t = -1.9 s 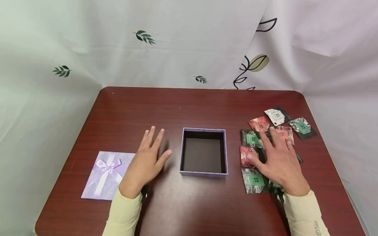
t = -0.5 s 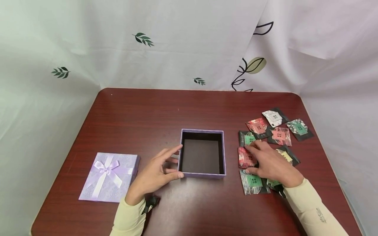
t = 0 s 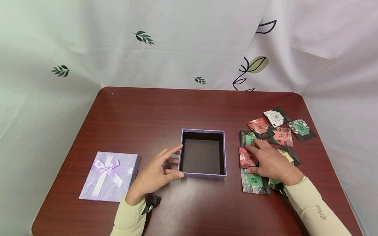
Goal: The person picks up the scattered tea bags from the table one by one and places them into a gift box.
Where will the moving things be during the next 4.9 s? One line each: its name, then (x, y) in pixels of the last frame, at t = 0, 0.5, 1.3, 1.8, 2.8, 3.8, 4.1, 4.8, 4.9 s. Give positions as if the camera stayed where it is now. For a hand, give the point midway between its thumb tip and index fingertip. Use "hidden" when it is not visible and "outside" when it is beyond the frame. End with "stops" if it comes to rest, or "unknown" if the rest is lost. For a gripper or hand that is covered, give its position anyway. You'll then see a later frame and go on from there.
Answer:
red tea bag: (247, 157) (248, 157) (250, 151) (233, 143) (191, 149) (187, 156) (187, 156) (192, 158) (192, 158)
right hand: (245, 161) (245, 161) (246, 154) (229, 146) (190, 152) (187, 156) (187, 154) (205, 149) (213, 150)

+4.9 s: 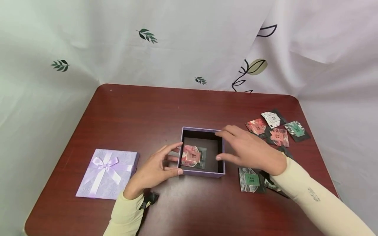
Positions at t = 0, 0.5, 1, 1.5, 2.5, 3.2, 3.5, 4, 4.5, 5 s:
green and gray tea bag: (251, 180) (251, 180) (251, 179) (250, 180) (250, 159) (218, 141) (202, 142) (189, 146) (187, 148) (188, 150)
right hand: (215, 148) (243, 172) (249, 184) (248, 184) (247, 162) (214, 144) (200, 145) (189, 149) (188, 153) (187, 153)

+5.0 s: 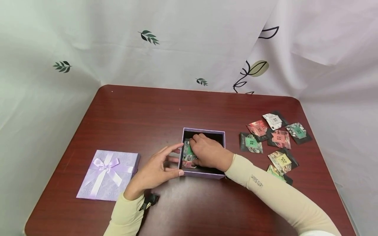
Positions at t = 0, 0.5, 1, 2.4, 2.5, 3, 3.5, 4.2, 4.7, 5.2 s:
dark green tea bag: (251, 143) (251, 143) (251, 143) (250, 144) (250, 144) (251, 143) (251, 141) (222, 142) (200, 148) (192, 152)
right hand: (189, 154) (197, 147) (229, 143) (244, 145) (244, 145) (244, 144) (242, 141) (213, 143) (193, 150) (186, 154)

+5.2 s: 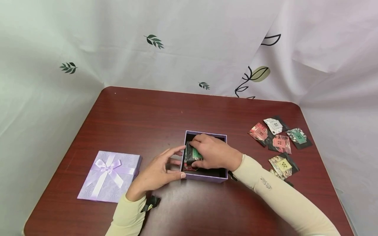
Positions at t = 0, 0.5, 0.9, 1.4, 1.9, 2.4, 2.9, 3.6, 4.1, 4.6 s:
red tea bag: (259, 132) (259, 132) (259, 132) (259, 132) (259, 132) (259, 132) (259, 131) (259, 132) (258, 132) (253, 127)
right hand: (189, 156) (188, 160) (188, 161) (185, 157) (203, 143) (247, 127) (257, 130) (257, 133) (257, 132) (252, 128)

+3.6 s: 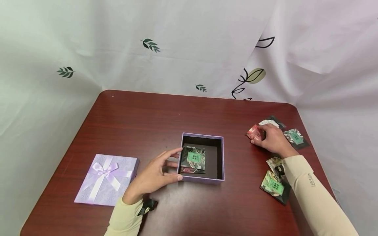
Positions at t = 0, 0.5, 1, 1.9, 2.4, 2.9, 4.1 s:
red tea bag: (255, 133) (255, 133) (249, 129) (222, 135) (200, 148) (191, 156) (189, 152)
right hand: (254, 134) (253, 133) (248, 129) (220, 137) (196, 151) (186, 158) (185, 157)

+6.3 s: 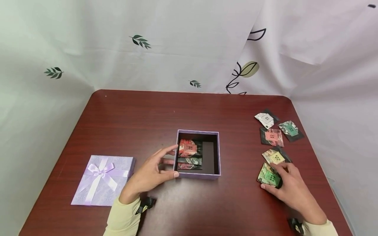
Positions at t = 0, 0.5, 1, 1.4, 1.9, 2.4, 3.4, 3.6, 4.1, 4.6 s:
green and yellow tea bag: (269, 176) (269, 176) (269, 181) (268, 183) (268, 183) (266, 171) (219, 142) (207, 142) (190, 148) (185, 151)
right hand: (265, 178) (264, 179) (266, 184) (267, 187) (268, 188) (265, 174) (218, 144) (206, 145) (189, 152) (184, 155)

